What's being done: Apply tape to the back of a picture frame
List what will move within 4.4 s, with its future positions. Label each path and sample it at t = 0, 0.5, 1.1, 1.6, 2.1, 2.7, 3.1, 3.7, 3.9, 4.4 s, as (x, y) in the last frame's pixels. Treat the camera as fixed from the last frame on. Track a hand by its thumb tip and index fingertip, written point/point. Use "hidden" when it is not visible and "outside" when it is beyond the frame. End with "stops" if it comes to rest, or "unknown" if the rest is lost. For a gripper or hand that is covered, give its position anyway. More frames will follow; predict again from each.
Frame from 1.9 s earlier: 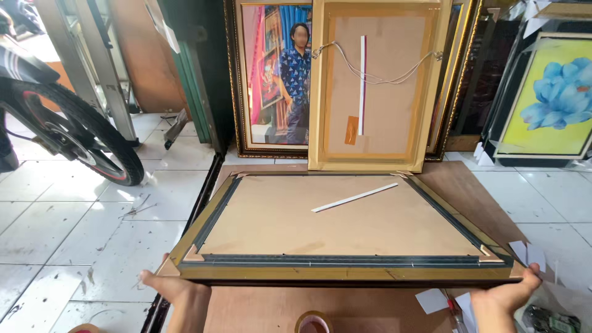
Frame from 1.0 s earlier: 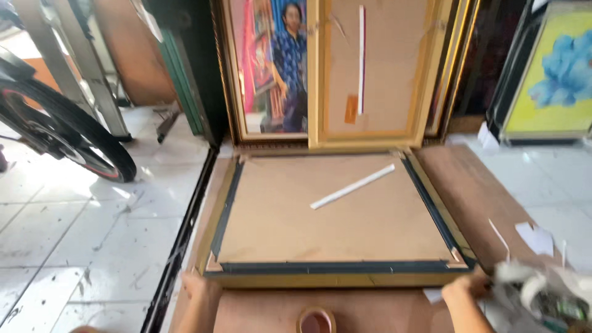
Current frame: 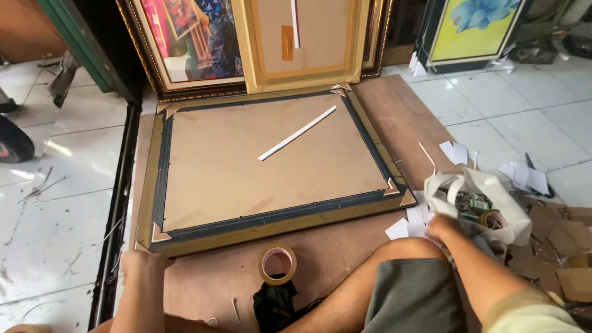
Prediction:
brown packing tape roll: (277, 265) (277, 265) (259, 273) (302, 253) (281, 238) (257, 219) (251, 221) (254, 220) (251, 222) (241, 218)
tan tape roll with red core: outside outside (61, 312) (250, 278) (251, 286) stops
left hand: (140, 235)/(158, 231) (119, 215)/(126, 227) (70, 326)/(69, 324) (262, 307)/(256, 294) (280, 266)/(274, 239) (280, 243)/(259, 235) (273, 236)/(255, 235) (278, 242)/(261, 233) (266, 229)/(255, 230) (236, 230)/(247, 212)
right hand: (420, 231)/(429, 224) (337, 206)/(344, 208) (246, 259)/(249, 259) (310, 239)/(305, 234) (297, 210)/(281, 227) (276, 229)/(278, 222) (274, 234)/(288, 232) (280, 221)/(284, 201) (280, 224)/(281, 218) (314, 191)/(317, 193)

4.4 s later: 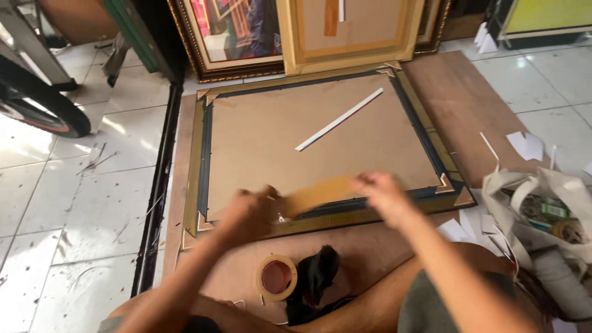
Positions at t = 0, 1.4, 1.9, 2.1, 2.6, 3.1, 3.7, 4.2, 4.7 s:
brown packing tape roll: (269, 209) (183, 226) (182, 228) (181, 227) (183, 223) (188, 220) (189, 220) (180, 219) (180, 221)
black cloth: (313, 282) (313, 282) (313, 282) (313, 282) (304, 305) (410, 229) (315, 213) (448, 195) (328, 228)
left hand: (265, 219)/(276, 202) (192, 213)/(180, 222) (191, 213)/(180, 219) (190, 213)/(185, 219) (189, 212)/(176, 218) (202, 213)/(181, 212) (206, 213)/(183, 215) (190, 207)/(171, 214) (187, 208)/(175, 219)
right hand: (350, 183)/(353, 186) (451, 185)/(456, 188) (446, 174)/(464, 197) (448, 182)/(461, 194) (298, 304)/(304, 267) (410, 190)/(422, 189) (295, 237)/(290, 209) (440, 202)/(445, 177) (267, 238)/(271, 205)

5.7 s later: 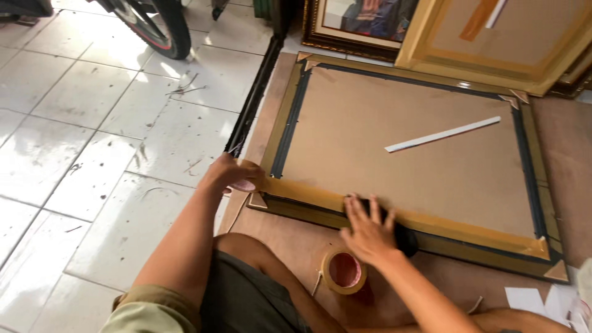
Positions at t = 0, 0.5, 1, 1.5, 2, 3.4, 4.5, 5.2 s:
brown packing tape roll: (243, 178) (251, 176) (253, 177) (255, 175) (265, 176) hidden (253, 178) (253, 178)
black cloth: (388, 229) (330, 210) (329, 208) (343, 214) (442, 233) (512, 249) stops
left hand: (262, 172)/(238, 168) (272, 172)/(238, 160) (278, 178)/(242, 161) (278, 178)/(241, 165) (280, 175)/(273, 148) (539, 292)/(543, 293) (458, 269)/(454, 263) (262, 156)/(258, 146)
right hand: (348, 230)/(351, 202) (273, 210)/(273, 182) (277, 203)/(268, 184) (335, 217)/(326, 202) (446, 238)/(454, 225) outside outside (515, 329)/(503, 325)

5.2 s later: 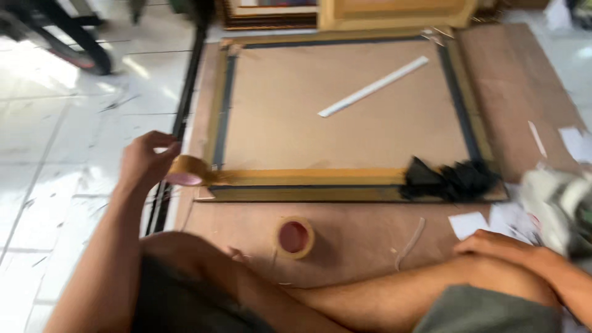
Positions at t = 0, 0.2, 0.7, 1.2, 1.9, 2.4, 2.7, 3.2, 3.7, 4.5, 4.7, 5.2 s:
brown packing tape roll: (188, 171) (188, 170) (197, 173) (206, 171) (195, 138) (276, 162) (321, 189) (310, 174) (312, 189) (309, 194) (311, 192) (180, 190)
black cloth: (449, 180) (449, 180) (449, 180) (449, 180) (449, 180) (431, 206) (399, 231) (354, 279) (359, 260) stops
small cutter blade piece: hidden hidden (221, 167) (258, 160) (310, 150) (321, 143) stops
left hand: (180, 145)/(175, 138) (196, 149)/(179, 140) (199, 169)/(201, 160) (203, 166)/(202, 158) (191, 143)/(188, 150) (261, 176)/(258, 173) (309, 199)/(304, 198) (299, 184)/(296, 186) (307, 201)/(306, 198) (323, 222)/(318, 185) (323, 218)/(316, 182) (180, 197)/(178, 177)
right hand: (456, 249)/(447, 248) (378, 208)/(374, 201) (210, 170)/(211, 167) (202, 175)/(206, 169) (305, 154)/(309, 150) (403, 234)/(415, 233) (357, 179)/(362, 165) (338, 279)/(341, 268) (349, 176)/(348, 180) (332, 188)/(329, 186) (341, 185)/(336, 187) (514, 168)/(513, 181)

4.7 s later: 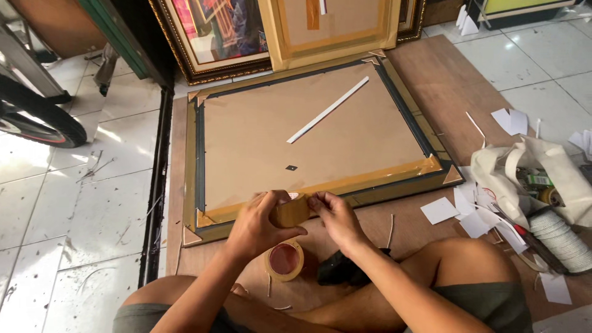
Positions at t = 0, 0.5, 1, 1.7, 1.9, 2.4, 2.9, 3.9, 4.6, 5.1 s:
brown packing tape roll: (289, 211) (167, 238) (175, 222) (180, 222) (181, 222) (176, 223) (180, 227) stops
black cloth: (347, 269) (347, 269) (347, 269) (347, 269) (347, 269) (347, 269) (351, 273) (423, 164) (450, 166) (486, 161)
left hand: (301, 230)/(288, 198) (167, 246)/(162, 226) (188, 224)/(178, 217) (188, 223)/(184, 217) (188, 226)/(183, 218) (180, 215)/(180, 213) (188, 221)/(176, 226) (206, 218)/(181, 217) (196, 216)/(176, 221) (196, 218)/(175, 224)
right hand: (313, 198)/(310, 200) (459, 152)/(462, 163) (453, 166)/(465, 153) (456, 166)/(467, 158) (459, 168)/(466, 165) (459, 174)/(463, 167) (368, 264)/(352, 269) (394, 179)/(422, 164) (463, 176)/(465, 170) (484, 161)/(488, 158)

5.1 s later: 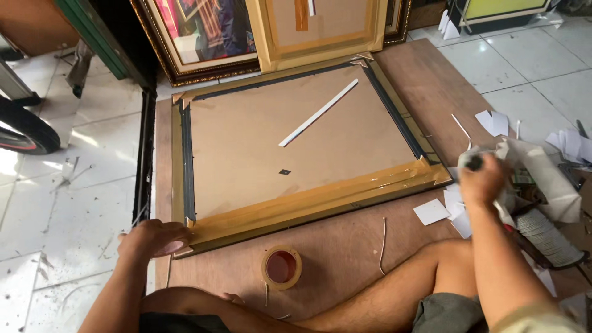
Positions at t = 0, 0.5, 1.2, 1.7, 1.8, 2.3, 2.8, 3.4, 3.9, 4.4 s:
brown packing tape roll: (170, 240) (170, 240) (168, 241) (170, 238) (169, 237) (146, 190) (140, 254) (153, 246) (159, 246) (148, 249)
black cloth: (474, 164) (416, 176) (428, 175) (233, 222) (225, 223) (388, 190) (392, 194) (324, 196) (222, 226) (383, 201)
left hand: (188, 232)/(165, 238) (190, 233)/(167, 233) (190, 233)/(160, 228) (191, 231)/(155, 232) (192, 233)/(159, 229) (90, 159)/(115, 167) (146, 242)/(143, 241) (171, 233)/(161, 230) (173, 231)/(160, 229) (153, 237)/(134, 238)
right hand: (473, 165)/(477, 162) (400, 191)/(402, 181) (408, 194)/(418, 173) (234, 246)/(219, 236) (223, 248)/(208, 234) (386, 202)/(381, 183) (394, 206)/(382, 184) (318, 226)/(313, 214) (230, 252)/(216, 242) (397, 213)/(385, 198)

